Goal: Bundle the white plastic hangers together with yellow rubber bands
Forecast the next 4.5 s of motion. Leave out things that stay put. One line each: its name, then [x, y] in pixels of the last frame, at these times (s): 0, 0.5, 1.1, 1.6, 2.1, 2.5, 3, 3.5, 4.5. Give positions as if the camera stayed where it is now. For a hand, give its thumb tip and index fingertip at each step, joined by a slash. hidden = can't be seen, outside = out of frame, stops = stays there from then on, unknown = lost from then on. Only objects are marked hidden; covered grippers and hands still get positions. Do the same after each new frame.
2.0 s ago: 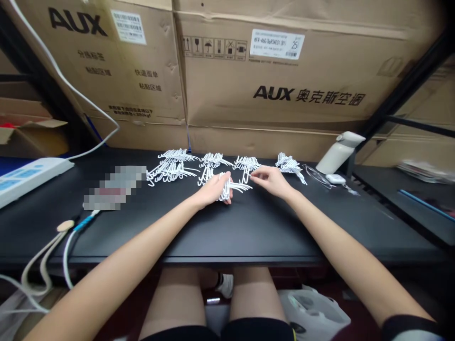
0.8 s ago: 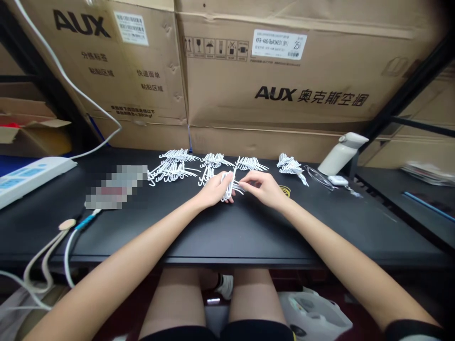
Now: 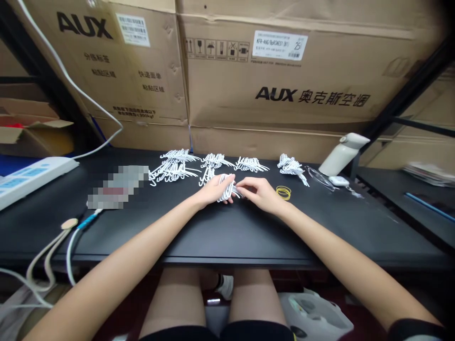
bunch of white plastic hangers: [228, 189] [229, 190] [228, 191] [229, 195] [229, 198] [230, 198] [230, 201] [231, 201] [227, 186]
white plastic hanger: hidden hidden hidden hidden [213, 176] [218, 176] [214, 177] [220, 178] [235, 181]
left hand: [236, 176]/[236, 185] [239, 175]/[237, 188] [242, 180]/[237, 192] [243, 185]/[240, 195] [244, 187]/[240, 198] [244, 186]/[240, 197] [247, 194]/[241, 203] [247, 195]/[240, 205] [234, 173]/[230, 183]
right hand: [237, 189]/[235, 193] [234, 192]/[234, 192] [233, 194]/[237, 194] [236, 178]/[236, 181] [223, 180]/[223, 181] [228, 180]/[229, 182] [224, 182]/[225, 184] [230, 183]/[228, 185] [242, 185]/[243, 187]

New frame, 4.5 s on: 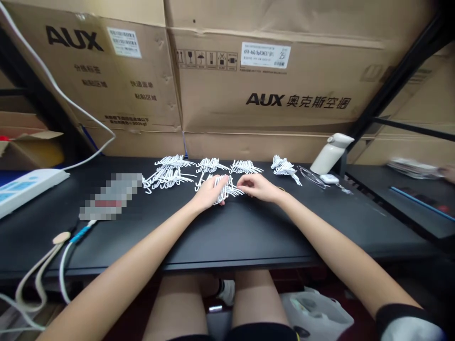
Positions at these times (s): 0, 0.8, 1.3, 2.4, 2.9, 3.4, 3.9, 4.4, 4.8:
bunch of white plastic hangers: [223, 189] [220, 189] [225, 193] [225, 193] [224, 193] [228, 199] stops
white plastic hanger: hidden hidden hidden hidden hidden [209, 182] [209, 182] [212, 181] [229, 179]
left hand: [229, 177]/[226, 186] [227, 175]/[228, 181] [235, 182]/[233, 188] [238, 183]/[232, 190] [240, 186]/[232, 191] [243, 195]/[234, 201] [244, 202]/[235, 207] [245, 200]/[235, 209] [243, 198]/[236, 207]
right hand: [238, 188]/[239, 190] [231, 188]/[233, 189] [230, 200]/[234, 200] [230, 191]/[234, 200] [231, 192]/[233, 204] [248, 175]/[243, 179] [219, 185]/[219, 186] [220, 186]/[222, 187] [234, 185]/[237, 187]

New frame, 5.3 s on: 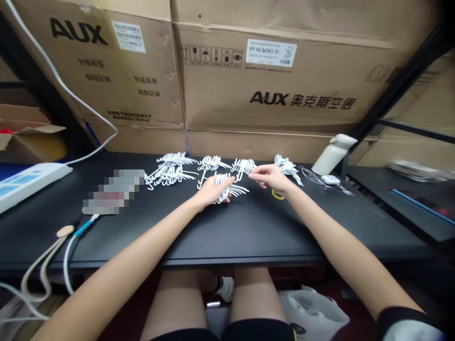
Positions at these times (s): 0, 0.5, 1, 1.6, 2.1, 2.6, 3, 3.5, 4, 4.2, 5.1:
bunch of white plastic hangers: [225, 189] [226, 188] [226, 189] [224, 192] [226, 192] [226, 193] [227, 192] [227, 196] [227, 201] [226, 197] [224, 189]
white plastic hanger: [241, 171] [234, 186] [232, 185] hidden hidden hidden hidden hidden hidden hidden hidden
white plastic hanger: [214, 177] [214, 177] [214, 177] [214, 177] [214, 177] [214, 177] [214, 177] [214, 177] [213, 179] [233, 179] [236, 183]
left hand: [237, 178]/[231, 185] [237, 178]/[230, 186] [239, 180]/[234, 187] [240, 190]/[236, 194] [242, 187]/[238, 194] [242, 188]/[240, 194] [241, 186]/[240, 195] [241, 188]/[237, 200] [241, 195]/[237, 204] [239, 191]/[236, 198] [236, 180]/[230, 186]
right hand: [249, 178]/[251, 179] [242, 188]/[242, 189] [235, 189]/[235, 191] [233, 198]/[234, 196] [232, 194]/[240, 207] [231, 196]/[242, 211] [231, 192]/[240, 209] [240, 185]/[240, 197] [222, 183]/[222, 184] [239, 184]/[241, 186] [243, 189]/[244, 191]

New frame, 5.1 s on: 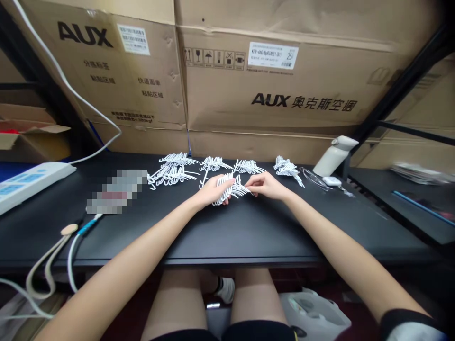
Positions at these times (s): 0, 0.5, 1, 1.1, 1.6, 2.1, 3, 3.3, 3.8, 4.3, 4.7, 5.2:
left hand: [238, 180]/[232, 186] [237, 179]/[234, 186] [238, 178]/[231, 181] [238, 179]/[232, 183] [241, 185]/[236, 187] [241, 183]/[235, 186] [241, 184]/[236, 187] [241, 185]/[239, 179] [241, 187]/[238, 185] [242, 187]/[239, 184] [242, 189]/[239, 185] [243, 191]/[239, 186]
right hand: [245, 190]/[245, 191] [246, 191]/[243, 192] [243, 185]/[241, 185] [241, 186]/[240, 187] [237, 198]/[238, 194] [237, 194]/[239, 191] [236, 188]/[235, 192] [236, 191]/[234, 193] [238, 193]/[240, 199] [232, 196]/[238, 206] [233, 197]/[237, 210] [233, 197]/[239, 210]

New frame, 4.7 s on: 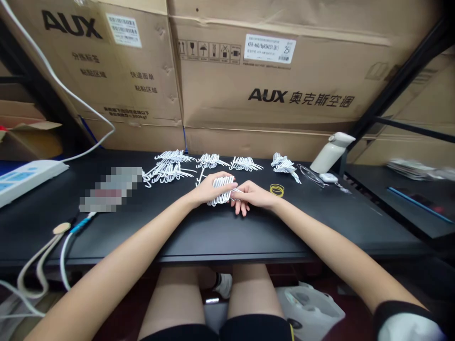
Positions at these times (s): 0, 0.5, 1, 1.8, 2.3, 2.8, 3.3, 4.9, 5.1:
bunch of white plastic hangers: [223, 190] [222, 191] [221, 191] [220, 189] [221, 188] [220, 187] [220, 186] [208, 180] [212, 182]
white plastic hanger: [201, 175] [201, 175] [201, 175] [201, 175] [201, 175] [201, 175] [201, 175] [236, 171] [233, 173]
left hand: [237, 186]/[235, 182] [238, 188]/[235, 183] [238, 186]/[235, 185] [236, 178]/[233, 182] [236, 178]/[232, 182] [234, 176]/[232, 181] [234, 176]/[233, 179] [219, 169]/[215, 175] [224, 174]/[219, 178]
right hand: [228, 194]/[233, 207] [228, 194]/[235, 207] [226, 194]/[232, 206] [228, 187]/[229, 198] [228, 190]/[228, 198] [229, 182]/[229, 197] [229, 186]/[230, 191] [244, 177]/[245, 179] [243, 178]/[245, 180]

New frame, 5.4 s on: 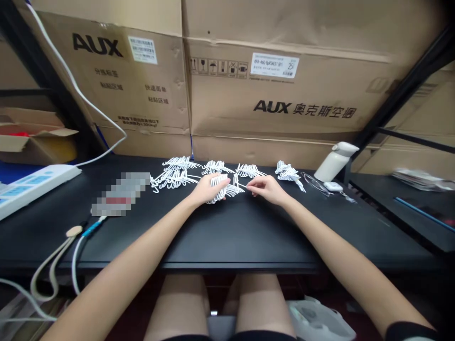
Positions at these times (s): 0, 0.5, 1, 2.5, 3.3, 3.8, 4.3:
right hand: [247, 188]/[248, 190] [244, 192]/[244, 193] [242, 192]/[241, 193] [244, 192]/[243, 193] [237, 193]/[235, 191] [236, 197]/[232, 195] [236, 198]/[234, 197]

